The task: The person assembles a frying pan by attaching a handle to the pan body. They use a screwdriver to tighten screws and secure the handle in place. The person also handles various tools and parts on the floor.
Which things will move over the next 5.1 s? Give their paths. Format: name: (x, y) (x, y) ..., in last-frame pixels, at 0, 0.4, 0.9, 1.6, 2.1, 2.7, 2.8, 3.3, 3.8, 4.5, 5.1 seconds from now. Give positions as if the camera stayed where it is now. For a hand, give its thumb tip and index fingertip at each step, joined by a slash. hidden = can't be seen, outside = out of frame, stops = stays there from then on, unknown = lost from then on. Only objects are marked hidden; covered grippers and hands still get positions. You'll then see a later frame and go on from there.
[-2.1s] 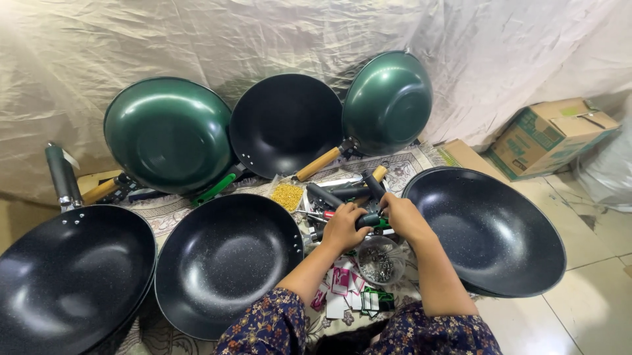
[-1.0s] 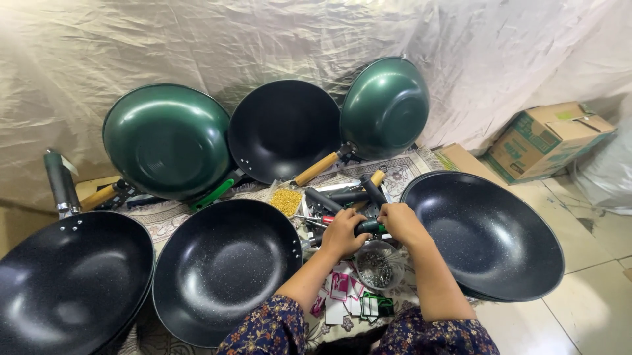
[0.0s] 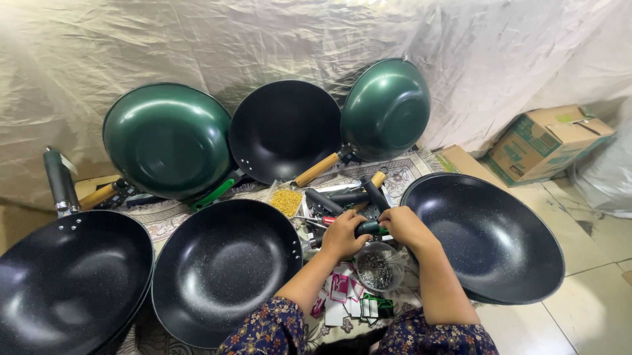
right hand: (383, 227)/(381, 227) (384, 228)/(379, 226) (384, 226)/(380, 225) (385, 229)/(385, 226) (387, 239)/(387, 233) (388, 224)/(387, 221) (387, 223)/(386, 221) (387, 221)/(386, 225) (389, 233)/(383, 225) (387, 222)/(385, 219) (389, 227)/(385, 223)

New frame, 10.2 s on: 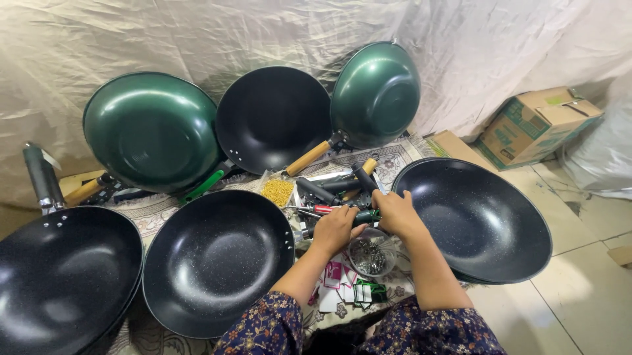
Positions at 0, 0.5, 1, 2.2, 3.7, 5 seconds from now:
right hand: (385, 224)/(378, 210) (380, 211)/(375, 212) stops

